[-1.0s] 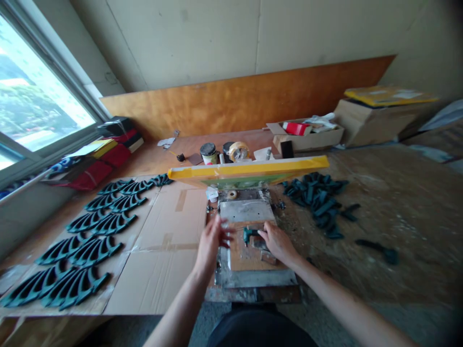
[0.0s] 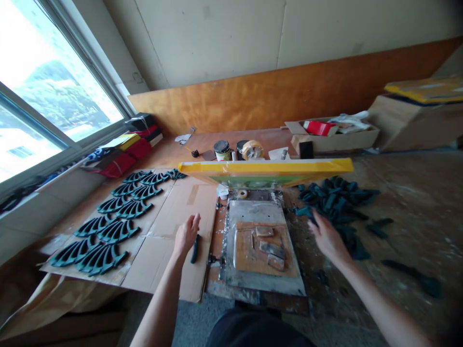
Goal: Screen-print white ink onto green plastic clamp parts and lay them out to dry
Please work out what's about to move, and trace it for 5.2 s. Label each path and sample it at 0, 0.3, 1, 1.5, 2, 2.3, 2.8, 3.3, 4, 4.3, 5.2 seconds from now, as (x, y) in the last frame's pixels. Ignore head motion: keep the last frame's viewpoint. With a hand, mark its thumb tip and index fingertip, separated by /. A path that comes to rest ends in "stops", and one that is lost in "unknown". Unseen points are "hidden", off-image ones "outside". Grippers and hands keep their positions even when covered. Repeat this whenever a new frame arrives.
hinged screen-printing frame with green mesh: (262, 173) (262, 173) (252, 243) (252, 243) (254, 243) (268, 195) (256, 175) (256, 175) (259, 238) (255, 242) (256, 243)
small ink squeegee: hidden hidden (258, 209) (267, 240) (254, 205) (254, 176) (254, 176) (254, 176) (254, 176) (253, 214) (257, 205)
green plastic clamp part: (307, 214) (261, 238) hidden hidden hidden (265, 240) (233, 252) (184, 244) (178, 250) stops
left hand: (199, 214)/(202, 219) (189, 173)/(204, 184) (219, 245)/(214, 232) (219, 245)/(216, 235) (215, 240)/(213, 229) (191, 189)/(209, 190) (232, 247)/(240, 256) (189, 247)/(185, 256) (207, 225)/(214, 222) (220, 245)/(216, 233) (215, 237)/(214, 228)
right hand: (313, 222)/(311, 209) (274, 242)/(258, 235) (270, 213)/(267, 199) (272, 244)/(267, 250) (258, 210)/(252, 195) (278, 223)/(282, 222) (262, 250)/(261, 247) (336, 227)/(337, 218) unknown

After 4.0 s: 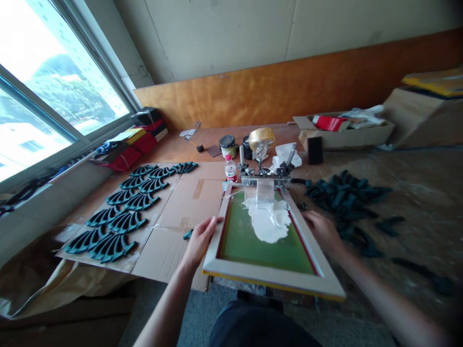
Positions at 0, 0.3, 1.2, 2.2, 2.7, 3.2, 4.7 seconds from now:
hinged screen-printing frame with green mesh: (266, 231) (261, 236) (262, 236) (281, 165) (281, 165) (263, 235) (279, 174)
small ink squeegee: (265, 191) (262, 208) (266, 199) hidden hidden (265, 195) (265, 195)
green plastic clamp part: hidden hidden hidden (344, 232) (268, 234) hidden (272, 235)
left hand: (215, 217)/(222, 215) (227, 237)/(222, 226) (223, 229)/(221, 221) (191, 238)/(193, 250) (202, 191)/(207, 194) (221, 226)/(222, 221) (202, 174)/(218, 179)

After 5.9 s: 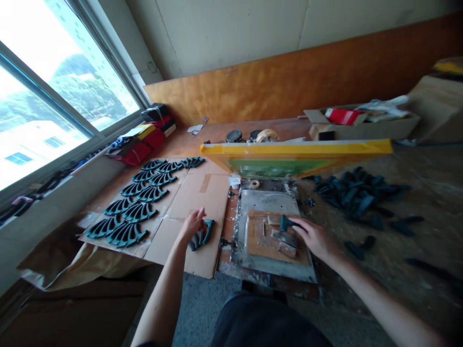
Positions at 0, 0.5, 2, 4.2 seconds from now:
hinged screen-printing frame with green mesh: (286, 158) (272, 227) (284, 192) (236, 166)
green plastic clamp part: (209, 230) hidden hidden (204, 186)
green plastic clamp part: (203, 234) hidden hidden (197, 183)
green plastic clamp part: (198, 238) (198, 238) hidden (188, 181)
green plastic clamp part: (192, 242) (192, 242) (192, 242) (183, 180)
green plastic clamp part: (289, 225) hidden (274, 227) (176, 181)
left hand: (203, 208)/(206, 216) (220, 207)/(228, 209) (209, 178)/(224, 180) (201, 193)/(197, 187)

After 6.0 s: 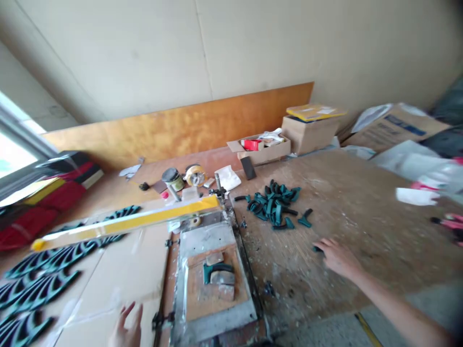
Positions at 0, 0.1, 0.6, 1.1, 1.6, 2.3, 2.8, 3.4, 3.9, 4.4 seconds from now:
hinged screen-printing frame with green mesh: (134, 224) (134, 224) (172, 213) (200, 284) (198, 283) (196, 284) (164, 245) (155, 219) (155, 219) (184, 290)
small ink squeegee: (167, 219) (167, 219) (167, 219) (167, 219) (178, 271) (180, 285) (169, 216) stops
green plastic clamp part: (216, 270) (216, 270) (216, 270) (216, 270) (216, 270) (216, 270) (216, 270) (145, 296) outside outside
green plastic clamp part: (320, 250) (317, 249) (278, 250) (275, 255) (270, 261) (270, 261) (270, 261) (270, 261) (212, 275) hidden
left hand: (138, 305)/(137, 303) (138, 304)/(137, 303) (84, 238)/(116, 233) (157, 303)/(154, 287) (159, 303)/(161, 288) (156, 303)/(160, 288) (88, 261)/(120, 249) (156, 298)/(162, 307) (126, 262)/(133, 257) (131, 307)/(145, 294)
right hand: (330, 253)/(316, 245) (325, 252)/(311, 245) (287, 249)/(287, 247) (203, 243)/(199, 227) (207, 262)/(205, 266) (200, 277)/(192, 275) (216, 237)/(221, 231) (243, 265)/(231, 259) (226, 269)/(214, 265) (226, 243)/(224, 240)

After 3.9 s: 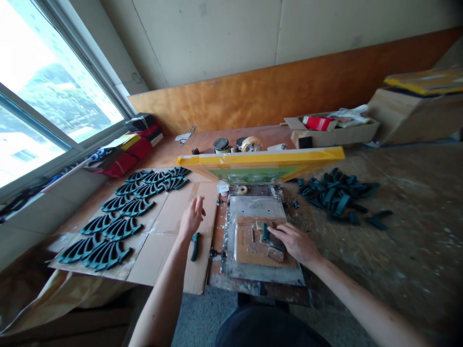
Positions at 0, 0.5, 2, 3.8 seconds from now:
hinged screen-printing frame with green mesh: (259, 165) (255, 235) (259, 188) (256, 231)
green plastic clamp part: (271, 235) hidden (186, 245) (186, 245)
left hand: (205, 201)/(204, 200) (212, 232)/(215, 229) (192, 184)/(206, 185) (207, 219)/(215, 219)
right hand: (283, 235)/(270, 229) (290, 213)/(284, 210) (282, 202)/(286, 201) (286, 213)/(280, 203)

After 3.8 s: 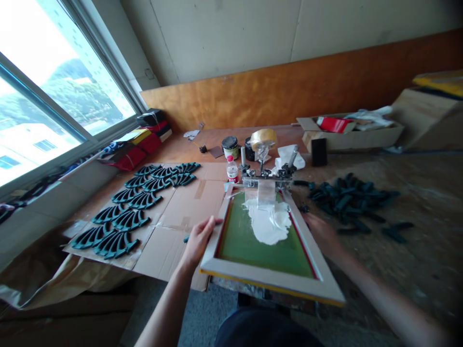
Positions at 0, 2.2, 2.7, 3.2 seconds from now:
hinged screen-printing frame with green mesh: (266, 234) (278, 166) (278, 166) (267, 233)
green plastic clamp part: hidden (342, 227) (287, 228) hidden
right hand: (296, 217)/(289, 207) (337, 219)/(336, 226) (297, 233)/(289, 224) (298, 216)/(293, 213)

